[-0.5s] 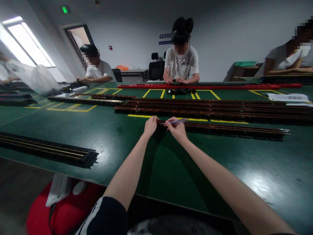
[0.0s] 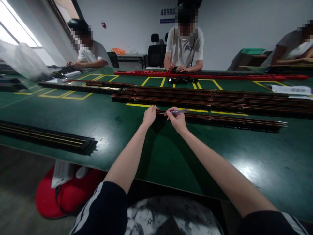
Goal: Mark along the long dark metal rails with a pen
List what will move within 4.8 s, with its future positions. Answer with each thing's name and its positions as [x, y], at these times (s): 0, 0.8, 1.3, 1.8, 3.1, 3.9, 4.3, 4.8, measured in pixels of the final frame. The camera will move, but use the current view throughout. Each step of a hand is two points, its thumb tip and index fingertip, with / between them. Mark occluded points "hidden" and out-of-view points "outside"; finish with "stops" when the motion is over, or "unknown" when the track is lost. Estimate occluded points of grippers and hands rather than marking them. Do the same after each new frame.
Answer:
purple-grey marking pen: [178, 112] [177, 111] [177, 112] [182, 110] [183, 108] [183, 108] [183, 108] [187, 107]
right hand: [166, 111]/[167, 113] [167, 111]/[167, 113] [167, 112]/[168, 113] [170, 109]/[171, 112] [171, 108]/[172, 112] [171, 108]/[172, 111] [171, 107]/[172, 112] [175, 106]/[175, 111]

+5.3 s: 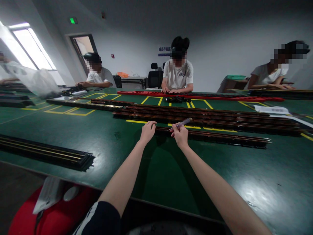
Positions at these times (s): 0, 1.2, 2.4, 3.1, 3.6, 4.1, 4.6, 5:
bundle of long dark metal rails: [211, 136] [210, 137] [207, 136] [207, 136] [207, 136] [207, 137] [205, 136] [203, 136]
left hand: [153, 124]/[157, 124] [160, 131]/[162, 127] [156, 131]/[164, 126] stops

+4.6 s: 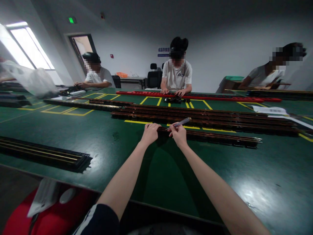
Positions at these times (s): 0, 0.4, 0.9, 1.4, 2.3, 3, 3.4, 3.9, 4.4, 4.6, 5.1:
purple-grey marking pen: [180, 123] [181, 124] [181, 124] [184, 123] [185, 123] [188, 123] [188, 124] [186, 124] [184, 123] [184, 123] [185, 126]
bundle of long dark metal rails: [204, 136] [202, 136] [202, 137] [202, 136] [202, 136] [202, 136] [202, 136] [200, 135] stops
left hand: [154, 131]/[162, 127] [154, 130]/[161, 126] [157, 131]/[161, 127] [161, 132]/[161, 127] [161, 131]/[161, 127] [161, 132]/[162, 127] [163, 133]/[160, 127] [162, 132]/[159, 127] [160, 131]/[160, 127] stops
right hand: [169, 123]/[171, 127] [169, 123]/[171, 127] [170, 124]/[172, 127] [174, 123]/[175, 127] [177, 124]/[177, 127] [179, 124]/[179, 127] [179, 125]/[179, 126] [177, 125]/[177, 127] [174, 123]/[175, 127] [173, 124]/[175, 127] [174, 128]/[175, 130]

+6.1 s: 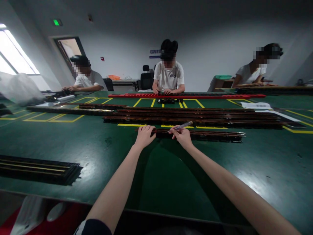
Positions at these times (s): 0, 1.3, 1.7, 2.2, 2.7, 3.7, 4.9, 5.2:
purple-grey marking pen: [181, 127] [187, 126] [189, 126] [188, 126] [190, 126] [187, 126] stops
left hand: [155, 133]/[155, 129] [154, 133]/[156, 129] [154, 132]/[155, 129] [154, 132]/[156, 128] [152, 132]/[155, 127] [148, 134]/[157, 128] [160, 134]/[156, 128] [159, 133]/[156, 129]
right hand: [169, 128]/[171, 130] [175, 126]/[177, 130] [177, 125]/[179, 130] [177, 126]/[178, 130] [179, 125]/[180, 130] [175, 126]/[176, 130] stops

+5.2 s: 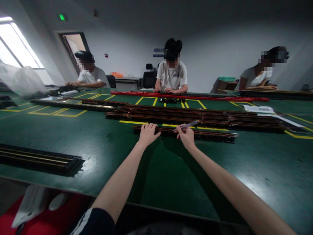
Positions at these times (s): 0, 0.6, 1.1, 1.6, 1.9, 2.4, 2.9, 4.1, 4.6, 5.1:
bundle of long dark metal rails: [186, 133] [184, 133] [181, 133] [180, 132] [180, 133] [180, 133] [181, 133] [178, 132] stops
left hand: [160, 131]/[157, 127] [157, 131]/[159, 125] [154, 131]/[161, 126] [154, 131]/[160, 126] [154, 132]/[160, 126] [154, 132]/[161, 126] [153, 132]/[161, 126] [151, 132]/[158, 127] [152, 131]/[159, 126] [162, 132]/[159, 127]

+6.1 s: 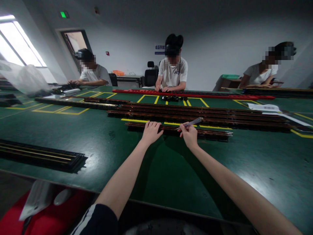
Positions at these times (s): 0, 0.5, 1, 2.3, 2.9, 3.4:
bundle of long dark metal rails: [179, 131] [177, 130] [174, 130] [172, 129] [171, 130] [167, 129]
left hand: [162, 130]/[161, 125] [160, 129]/[162, 124] [158, 129]/[162, 124] [156, 129]/[160, 124] [154, 129]/[160, 124] [152, 130]/[160, 124]

